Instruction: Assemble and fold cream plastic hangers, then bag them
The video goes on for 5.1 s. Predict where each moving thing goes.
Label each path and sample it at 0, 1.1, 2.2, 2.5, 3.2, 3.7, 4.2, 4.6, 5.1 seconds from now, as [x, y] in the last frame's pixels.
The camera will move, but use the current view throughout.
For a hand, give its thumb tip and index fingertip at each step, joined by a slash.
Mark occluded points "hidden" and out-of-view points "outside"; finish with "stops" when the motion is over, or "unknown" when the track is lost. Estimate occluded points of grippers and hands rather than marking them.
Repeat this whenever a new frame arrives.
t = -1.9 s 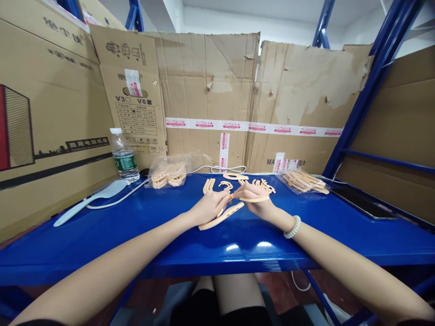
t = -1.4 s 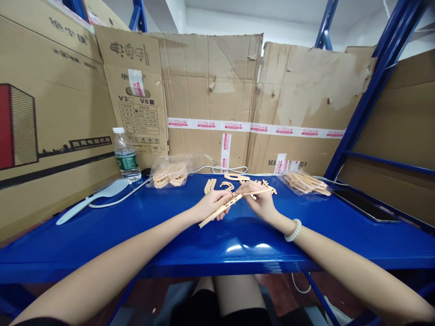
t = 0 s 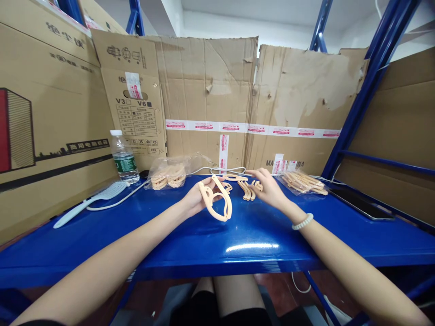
cream folding hanger, taken down to one arm: [216, 199] [218, 197] [214, 190] [212, 192] [225, 209] [224, 208] [223, 206] [220, 199] [221, 194]
curved cream hanger arm: hidden [236, 186] [254, 182] [257, 180] [242, 190] [242, 189] [242, 188] hidden hidden
left hand: [219, 180]/[223, 180] [223, 190]/[225, 191] [220, 184]/[219, 186] [214, 183]/[216, 186] [232, 202]/[228, 204] [230, 201]/[228, 204] [229, 197]/[227, 201] [227, 192]/[227, 194] [222, 190]/[225, 187]
right hand: [251, 186]/[247, 176] [230, 209]/[226, 209] [237, 197]/[238, 203] [240, 195]/[239, 202] [243, 192]/[238, 194] [254, 194]/[237, 195] [252, 192]/[239, 191] [240, 203]/[232, 207] [238, 194]/[234, 187]

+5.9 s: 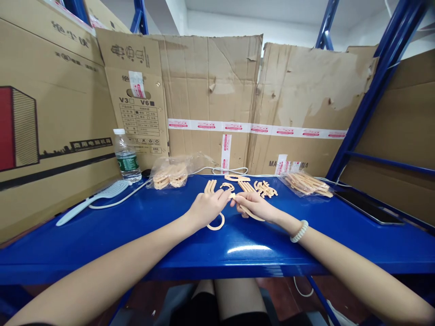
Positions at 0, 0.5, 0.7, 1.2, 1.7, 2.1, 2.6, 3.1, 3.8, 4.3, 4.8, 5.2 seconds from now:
cream folding hanger, taken down to one arm: [226, 208] [225, 210] [221, 215] [210, 207] [216, 199] [219, 195] [219, 199] [212, 197] [198, 182] [204, 192] stops
cream hanger hook: hidden hidden hidden hidden [226, 194] [230, 199] [234, 207] [232, 208] [244, 188] [245, 189] [228, 187] [228, 187]
small cream hanger clip: hidden [232, 196] [233, 198] [262, 184] hidden hidden hidden hidden hidden hidden hidden hidden
left hand: [225, 199]/[228, 196] [224, 200]/[225, 202] [224, 198]/[224, 201] [220, 187]/[219, 196] [219, 180]/[216, 189] [215, 181]/[211, 179] [231, 207]/[230, 206] [226, 207]/[226, 210] [214, 192]/[218, 190] [206, 197]/[207, 196] [209, 198]/[210, 197] [212, 197]/[214, 196]
right hand: [235, 196]/[233, 207] [232, 202]/[238, 211] [234, 199]/[239, 209] [264, 183]/[261, 186] [240, 203]/[229, 191] [232, 210]/[233, 207] [231, 208]/[235, 205] [229, 213]/[232, 208] [241, 191]/[242, 194] [240, 192]/[241, 193] [227, 191]/[224, 190] [247, 181]/[243, 179]

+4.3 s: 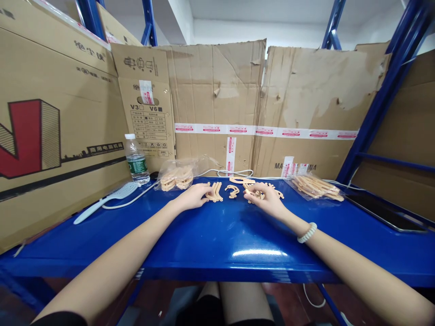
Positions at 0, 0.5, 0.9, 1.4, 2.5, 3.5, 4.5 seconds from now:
cream hanger hook: [249, 192] [232, 190] stops
cream folding hanger: [241, 180] [241, 180] [241, 180] [241, 180] [241, 180] [240, 178] [236, 200]
left hand: [210, 199]/[212, 198] [214, 200]/[215, 199] [217, 200]/[219, 198] [222, 204]/[224, 194] [223, 214]/[228, 193] [218, 210]/[226, 208] [232, 197]/[229, 198]
right hand: [245, 195]/[246, 196] [232, 193]/[229, 193] [252, 184]/[248, 182] [265, 184]/[257, 183] [258, 212]/[247, 195] [249, 180]/[244, 176] [242, 189]/[241, 189]

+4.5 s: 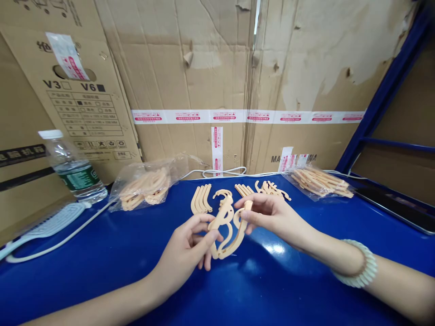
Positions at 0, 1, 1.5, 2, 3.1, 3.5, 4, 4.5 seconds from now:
cream folding hanger: [230, 228] [222, 230] [208, 265] [207, 277] [207, 246] [209, 242] [213, 242] [212, 235]
small cream hanger clip: hidden hidden [228, 239] [227, 248] [278, 186] hidden hidden hidden
left hand: [222, 228]/[219, 224] [213, 225]/[211, 238] [227, 241]/[230, 246] [228, 244]/[214, 266] [209, 220]/[213, 208] [208, 217]/[213, 203] [213, 221]/[222, 212] [212, 217]/[214, 229]
right hand: [238, 215]/[235, 211] [241, 213]/[242, 209] [231, 238]/[232, 240] [237, 238]/[230, 253] [282, 184]/[273, 182] [238, 249]/[222, 247] [230, 263]/[227, 268] [233, 244]/[239, 256]

